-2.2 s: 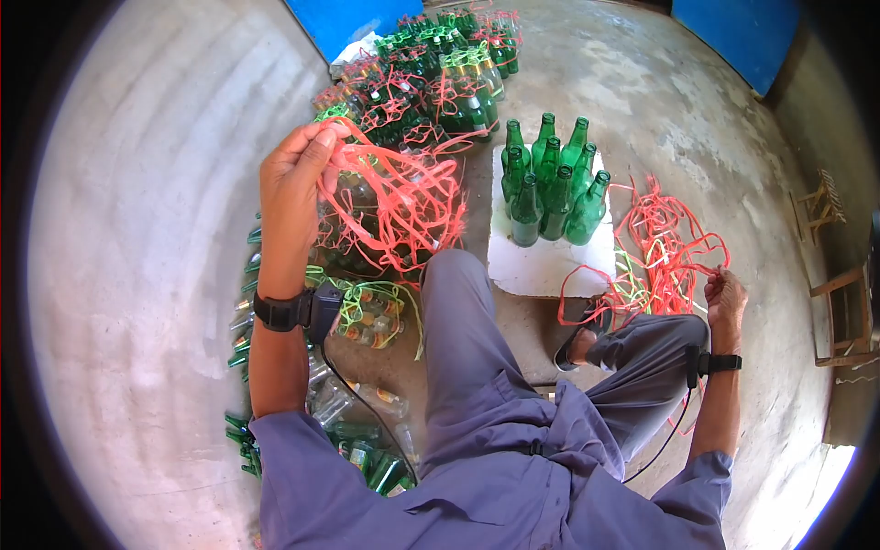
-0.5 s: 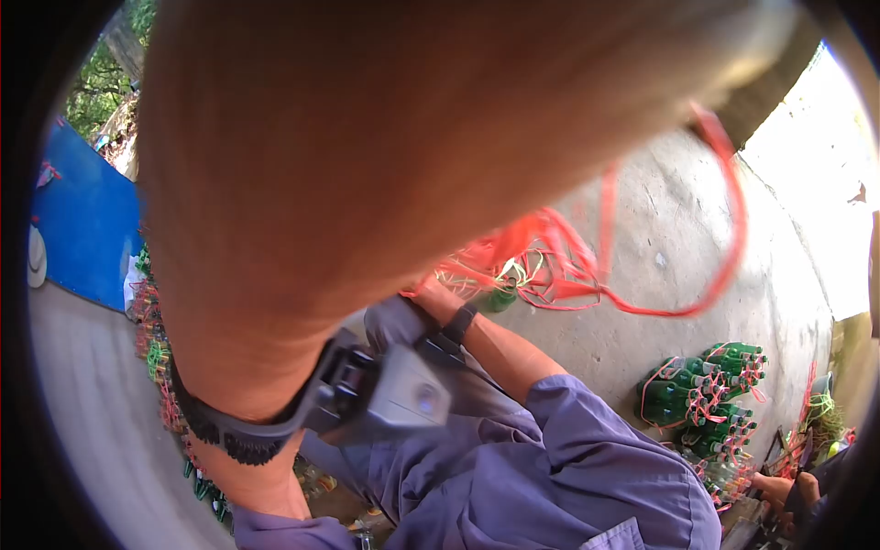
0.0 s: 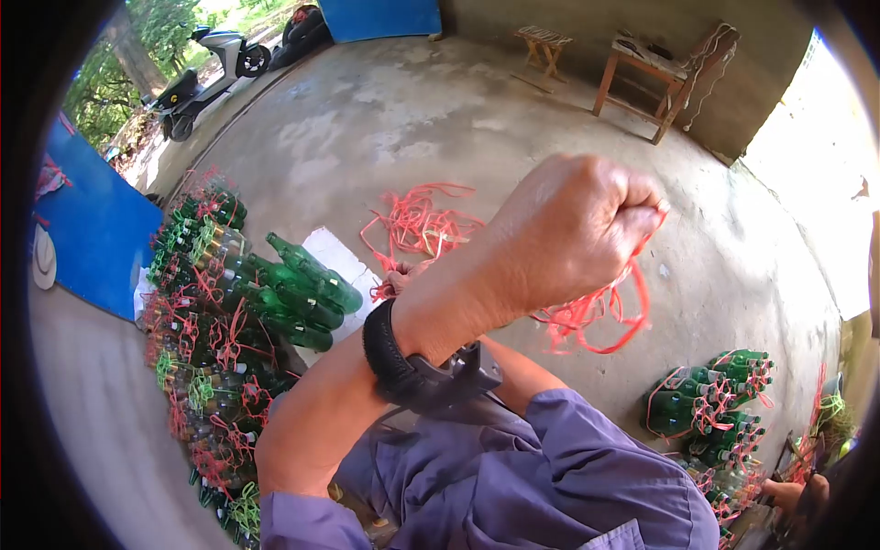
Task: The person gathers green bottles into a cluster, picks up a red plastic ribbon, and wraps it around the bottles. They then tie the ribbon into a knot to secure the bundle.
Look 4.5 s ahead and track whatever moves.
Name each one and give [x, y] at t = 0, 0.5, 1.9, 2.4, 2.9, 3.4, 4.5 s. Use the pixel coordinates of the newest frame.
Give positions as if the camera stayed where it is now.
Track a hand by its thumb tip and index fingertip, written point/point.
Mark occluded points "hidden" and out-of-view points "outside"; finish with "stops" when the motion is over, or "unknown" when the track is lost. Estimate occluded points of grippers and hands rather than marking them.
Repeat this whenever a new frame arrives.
tangled bunch of red ribbon: [594, 305] [461, 313] [548, 378] [615, 329] [608, 374] [592, 377] hidden
long red plastic ribbon: [385, 282] hidden hidden hidden hidden hidden [414, 291]
left hand: [646, 217]/[647, 219] [429, 322]/[433, 318] [490, 399]/[498, 387] [348, 378]/[354, 372] [259, 396]/[264, 394] [273, 409]/[270, 401] [275, 409]/[270, 400]
right hand: [390, 267]/[386, 268] [414, 292]/[411, 295] [508, 404]/[501, 396] [608, 318]/[590, 325] [626, 355]/[608, 364] [589, 383]/[587, 393] [409, 281]/[410, 282]

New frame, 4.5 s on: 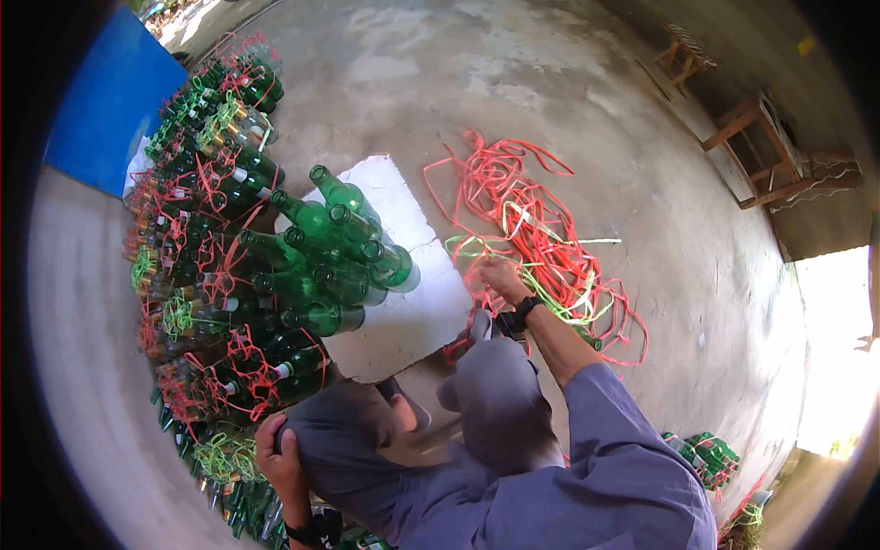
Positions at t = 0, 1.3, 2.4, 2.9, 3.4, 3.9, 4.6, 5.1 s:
long red plastic ribbon: [481, 282] [549, 198] [406, 392] [362, 391] [339, 343] [342, 368] [345, 434] [380, 358]
left hand: [289, 436]/[282, 421] [292, 433]/[286, 416] [411, 412]/[414, 377] [306, 452]/[314, 441] [199, 446]/[201, 433] [163, 441]/[165, 430] [314, 454]/[319, 433] [281, 432]/[284, 424]
right hand: [481, 269]/[478, 267] [574, 189]/[558, 182] [424, 406]/[383, 357] [521, 278]/[469, 259] [671, 159]/[645, 144] [685, 187]/[679, 186] [390, 435]/[395, 429] [600, 252]/[579, 239]

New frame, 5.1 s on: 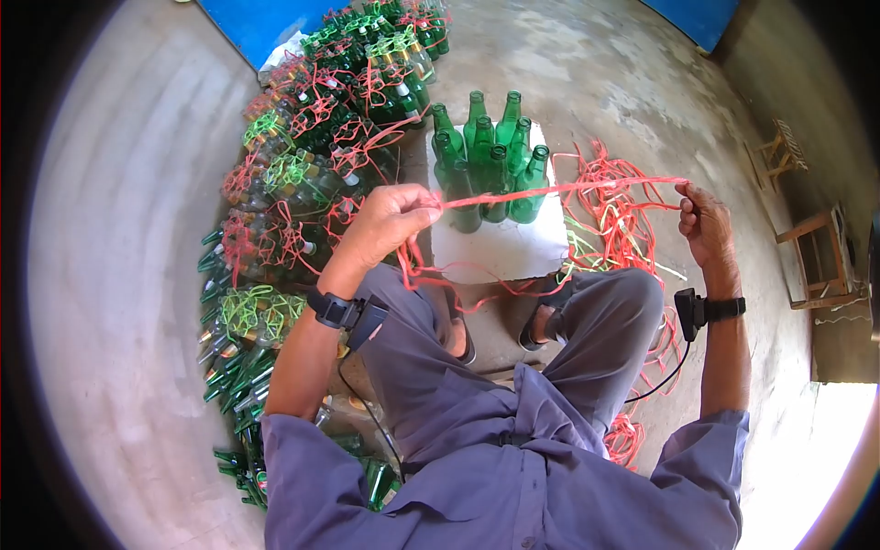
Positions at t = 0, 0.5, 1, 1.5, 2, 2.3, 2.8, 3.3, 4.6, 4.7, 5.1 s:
long red plastic ribbon: [550, 190] [535, 229] [498, 281] [519, 233] [553, 213] [518, 232] [509, 218] [513, 213] [477, 218] [474, 194] [471, 65]
left hand: [435, 214]/[435, 215] [454, 237]/[458, 240] [503, 254]/[506, 257] [457, 248]/[456, 251] [432, 231]/[432, 234] [483, 235]/[487, 241] [434, 243]/[436, 242] [356, 217]/[362, 223] [336, 235]/[337, 242] [326, 197]/[330, 209] [355, 91]/[365, 95]
right hand: [691, 194]/[679, 186] [673, 206]/[666, 203] [513, 267]/[505, 232] [589, 229]/[588, 228] [687, 202]/[686, 204] [593, 221]/[595, 198] [594, 216]/[584, 223] [700, 213]/[693, 210] [629, 220]/[629, 229] [628, 209]/[630, 220] [584, 79]/[575, 90]

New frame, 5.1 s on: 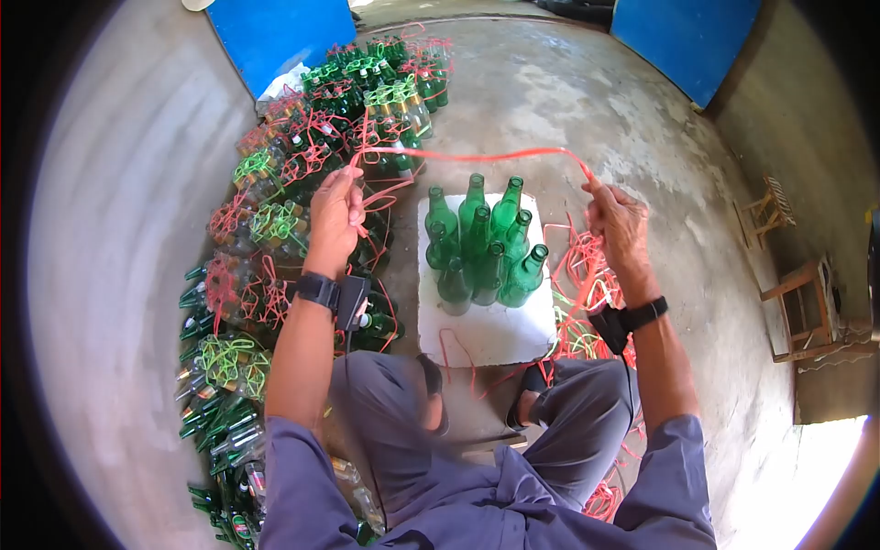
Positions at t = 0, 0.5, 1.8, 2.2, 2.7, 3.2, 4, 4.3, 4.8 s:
long red plastic ribbon: [478, 158] [541, 227] [445, 304] [444, 301] [444, 303] [485, 327] [472, 338] [465, 339] [464, 339]
left hand: [349, 172]/[360, 176] [422, 272]/[424, 279] [458, 332]/[462, 334] [458, 326]/[464, 327] [460, 320]/[464, 320] [458, 331]/[460, 336] [462, 339]/[464, 345] stops
right hand: [597, 183]/[585, 193] [544, 240]/[543, 250] [530, 318]/[526, 319] [523, 313]/[525, 317] [513, 318]/[516, 322] [468, 357]/[469, 354] [444, 374]/[442, 375] [453, 373]/[457, 381] [487, 334]/[486, 328]

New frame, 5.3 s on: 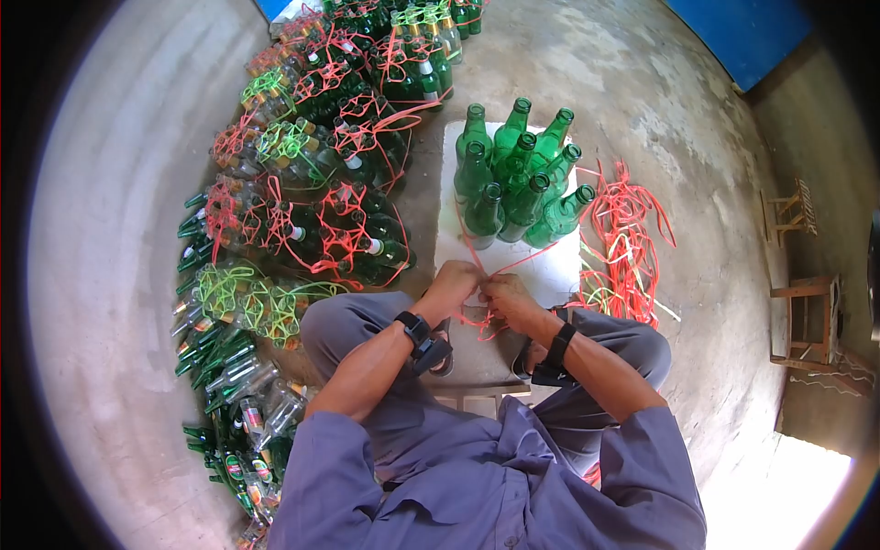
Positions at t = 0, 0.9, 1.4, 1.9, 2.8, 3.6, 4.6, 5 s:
long red plastic ribbon: [487, 274] [481, 245] [480, 247] [482, 256] [484, 255] [492, 257] [475, 256] [473, 243]
left hand: [484, 279]/[486, 284] [457, 236]/[458, 238] [466, 240]/[466, 244] [474, 253]/[472, 258] [474, 254]/[479, 258] [477, 267]/[473, 271] [460, 250]/[461, 251] [441, 216]/[441, 208]
right hand: [482, 289]/[481, 293] [459, 283]/[459, 279] [462, 307]/[465, 308] [476, 313]/[476, 315] [495, 259]/[483, 253] [523, 243]/[514, 257] [470, 264]/[463, 270] [454, 261]/[451, 258]

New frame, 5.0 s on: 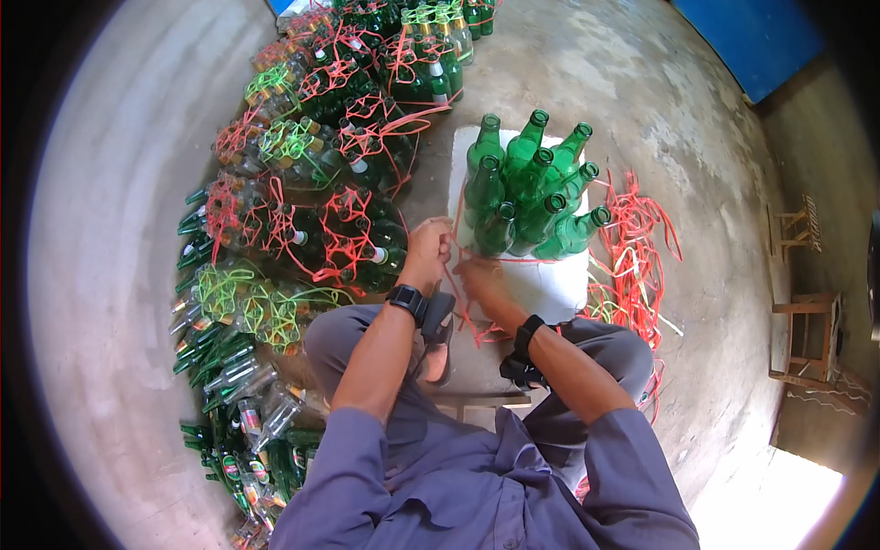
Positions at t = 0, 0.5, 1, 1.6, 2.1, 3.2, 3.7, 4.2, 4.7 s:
left hand: [449, 229]/[449, 220] [454, 217]/[449, 206] [458, 213]/[453, 203] [459, 234]/[462, 236] [462, 237]/[466, 241] [472, 249]/[471, 254] [466, 246]/[466, 249] [462, 248]/[468, 249] [465, 264]/[473, 255]
right hand: [461, 275]/[457, 271] [482, 288]/[479, 286] [479, 294]/[475, 293] [478, 284]/[481, 287] [480, 275]/[483, 286] [482, 270]/[483, 289] [484, 272]/[489, 283] [482, 284]/[482, 285] [465, 271]/[469, 273]

